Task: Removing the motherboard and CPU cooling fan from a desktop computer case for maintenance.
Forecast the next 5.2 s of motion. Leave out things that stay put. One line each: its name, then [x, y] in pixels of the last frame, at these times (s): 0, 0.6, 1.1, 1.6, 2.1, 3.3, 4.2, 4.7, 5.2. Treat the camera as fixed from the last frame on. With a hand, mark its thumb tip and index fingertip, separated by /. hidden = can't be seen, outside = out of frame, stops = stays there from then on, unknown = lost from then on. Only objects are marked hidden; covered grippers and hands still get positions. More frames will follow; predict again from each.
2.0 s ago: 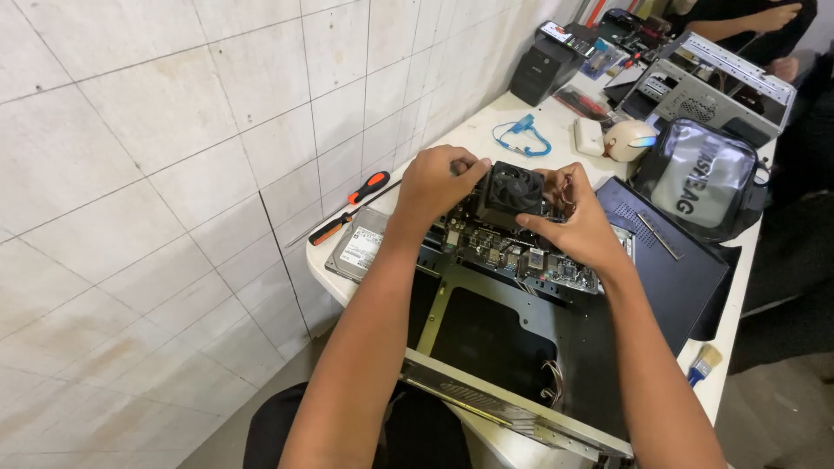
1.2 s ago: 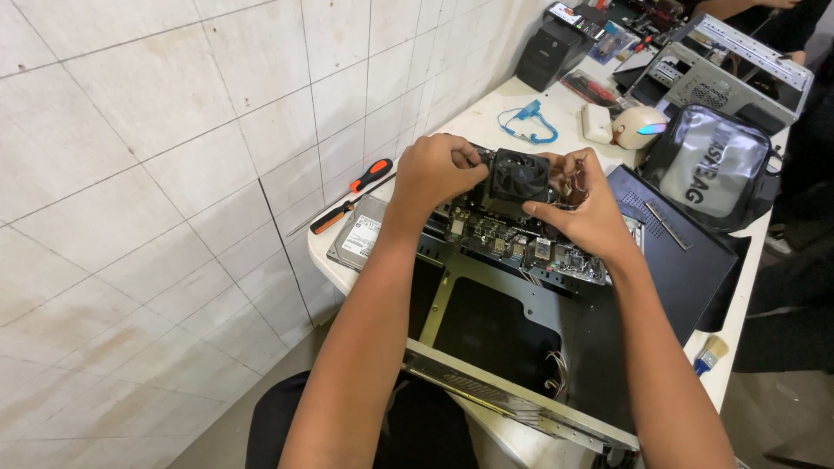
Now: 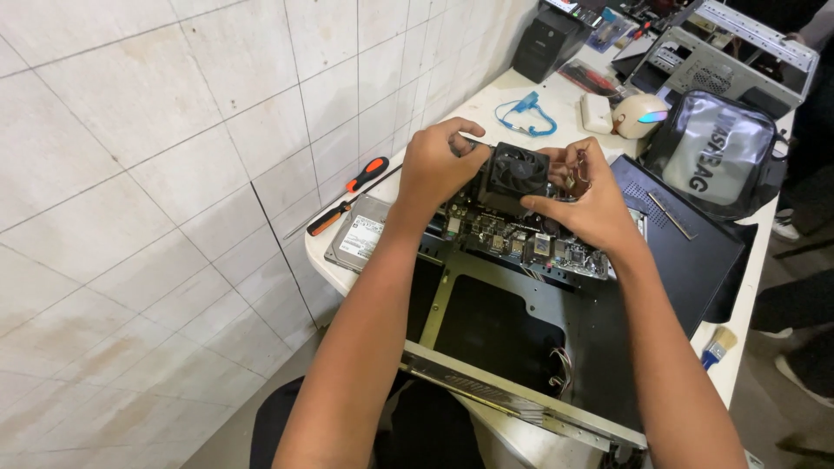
left hand: [480, 153]/[481, 139] [483, 160]/[484, 155] [483, 156]/[487, 150] [484, 158]/[484, 151] [506, 152]/[509, 133] [488, 159]/[481, 159] [544, 215]/[535, 152] [543, 210]/[535, 154] [542, 211]/[533, 158]
right hand: [531, 203]/[571, 168] [533, 208]/[571, 167] [534, 207]/[568, 168] [528, 206]/[562, 167] [568, 179]/[577, 151] [552, 195]/[548, 192] [554, 193]/[550, 197] [548, 192]/[551, 206] [555, 200]/[558, 209]

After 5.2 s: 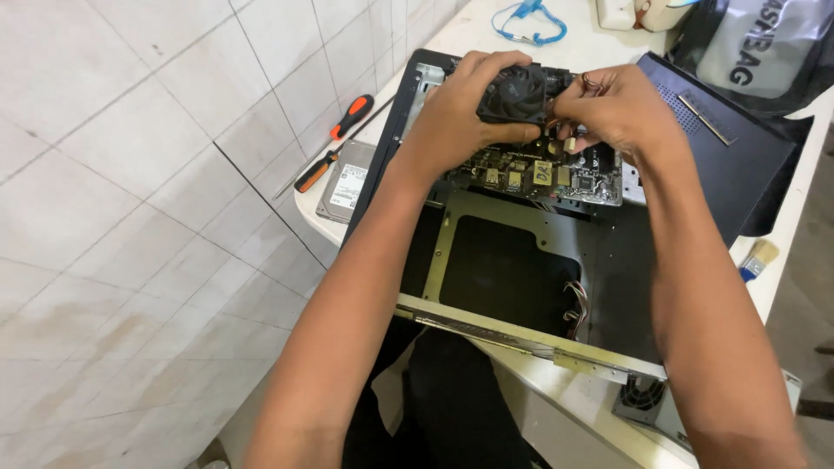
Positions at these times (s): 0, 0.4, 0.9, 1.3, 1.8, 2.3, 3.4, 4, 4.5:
right hand: [559, 114]/[562, 124] [547, 111]/[550, 109] [553, 109]/[550, 111] [558, 113]/[557, 119] [553, 115]/[555, 120] [553, 116]/[551, 123] [554, 121]/[554, 125] [554, 110]/[549, 132] [550, 113]/[551, 124]

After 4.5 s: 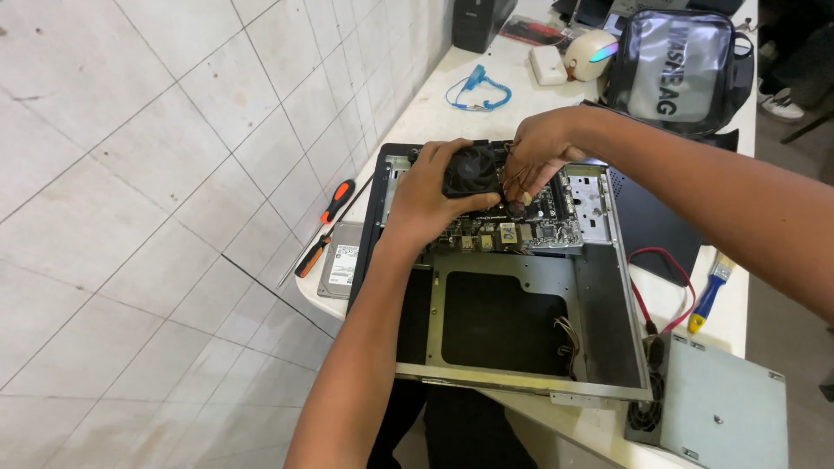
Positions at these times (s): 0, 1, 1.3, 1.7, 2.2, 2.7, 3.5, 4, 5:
left hand: [499, 199]/[471, 142] [509, 201]/[461, 116] [424, 181]/[431, 169] [434, 188]/[432, 170] [420, 198]/[426, 168] [425, 199]/[430, 163] [422, 162]/[419, 120] [498, 195]/[476, 138] [493, 193]/[480, 145]

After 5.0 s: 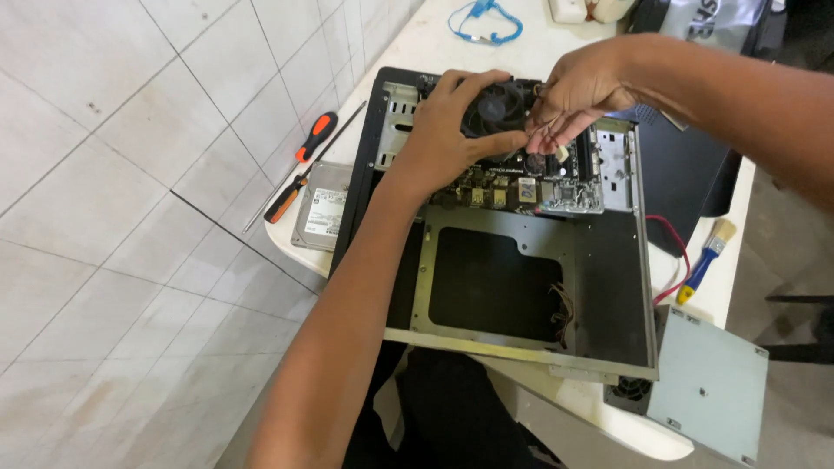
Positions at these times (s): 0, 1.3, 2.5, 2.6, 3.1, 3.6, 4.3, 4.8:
black motherboard with CPU cooling fan: [516, 154] [517, 139] [431, 182] [407, 188] [379, 208] [385, 212] stops
left hand: [526, 138]/[509, 76] [484, 201]/[430, 52] [369, 193]/[337, 153] [345, 214]/[306, 176] [352, 248]/[229, 195] [386, 234]/[293, 124] [381, 230]/[313, 137] [374, 236]/[304, 151]
right hand: [531, 122]/[528, 141] [535, 124]/[534, 136] [431, 151]/[441, 167] [406, 161]/[413, 177] [362, 180]/[381, 182] [372, 186]/[392, 192] [383, 196]/[401, 196] [393, 190]/[401, 200]

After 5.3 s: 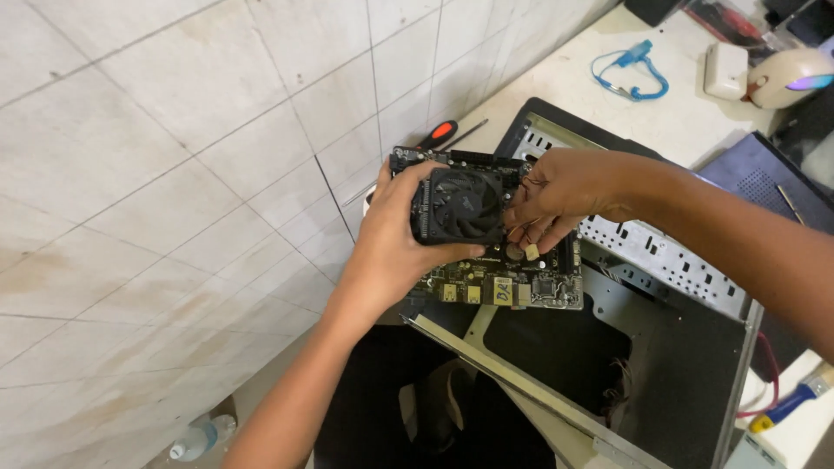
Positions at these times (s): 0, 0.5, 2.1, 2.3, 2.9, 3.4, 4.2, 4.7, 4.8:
black motherboard with CPU cooling fan: [489, 236] [489, 228] [505, 241] [505, 243] stops
left hand: [488, 255]/[447, 166] [485, 249]/[450, 172] [496, 261]/[454, 161] [496, 260]/[448, 157] [422, 246]/[397, 180] [418, 231]/[417, 203] [417, 224]/[412, 205] [415, 234]/[410, 177] [416, 235]/[410, 177]
right hand: [501, 221]/[508, 230] [509, 230]/[509, 237] [611, 248]/[624, 178] unknown

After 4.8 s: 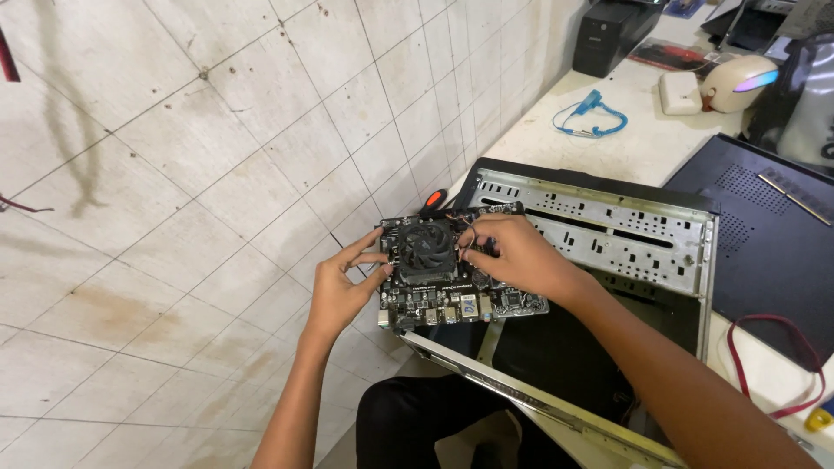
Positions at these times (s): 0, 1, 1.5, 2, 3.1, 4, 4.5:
left hand: [390, 269]/[380, 231] [391, 274]/[382, 232] [396, 272]/[397, 247] [395, 272]/[397, 245] [395, 269]/[391, 247] [394, 252]/[376, 209] [466, 239]/[453, 216]
right hand: [470, 258]/[462, 250] [468, 259]/[461, 250] [482, 248]/[473, 234] [473, 245]/[476, 251] [471, 252]/[464, 248] [474, 253]/[470, 249] [500, 231]/[499, 234]

